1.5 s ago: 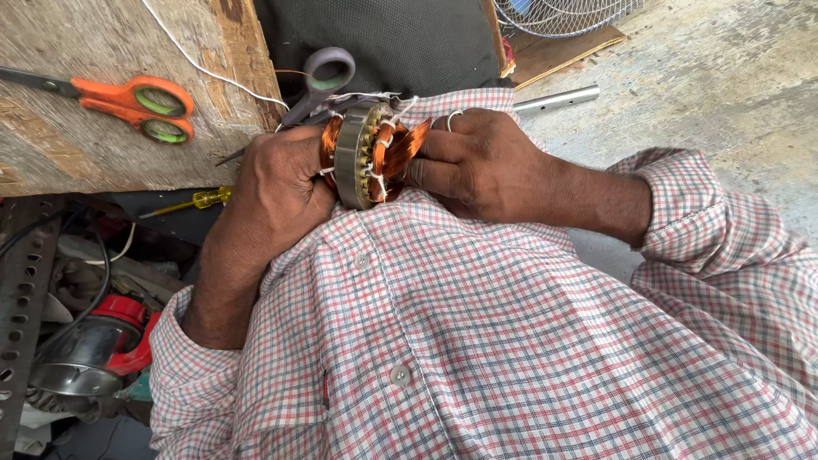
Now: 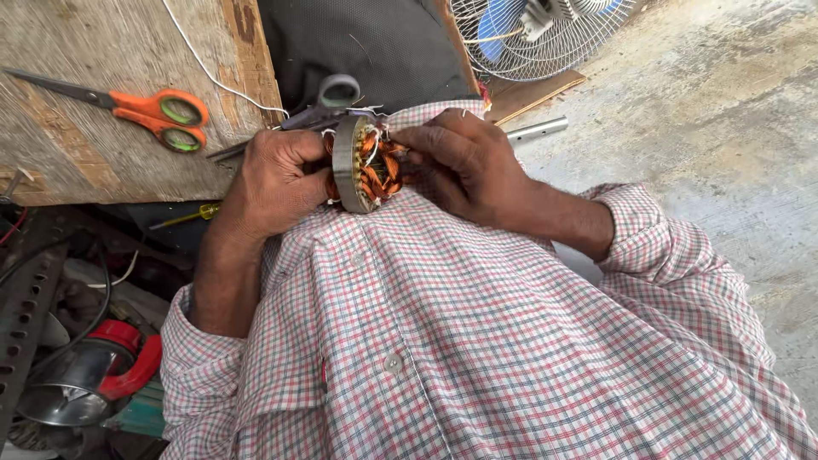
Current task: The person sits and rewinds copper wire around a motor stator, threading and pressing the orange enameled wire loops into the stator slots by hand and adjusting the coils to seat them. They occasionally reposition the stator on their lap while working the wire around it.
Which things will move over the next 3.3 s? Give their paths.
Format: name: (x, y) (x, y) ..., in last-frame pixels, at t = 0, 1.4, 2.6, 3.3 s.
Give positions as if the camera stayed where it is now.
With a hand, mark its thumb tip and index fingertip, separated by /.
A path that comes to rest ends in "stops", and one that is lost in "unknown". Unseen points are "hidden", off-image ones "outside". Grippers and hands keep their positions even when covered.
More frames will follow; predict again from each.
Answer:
motor stator with copper windings: (360, 164) (351, 165) (340, 162) (346, 159)
left hand: (343, 170)/(340, 175) (343, 154)/(338, 141) (332, 153)/(326, 131) (332, 150)/(327, 131)
right hand: (411, 169)/(401, 132) (393, 170)/(388, 131) (369, 149)/(356, 98) (413, 173)/(397, 150)

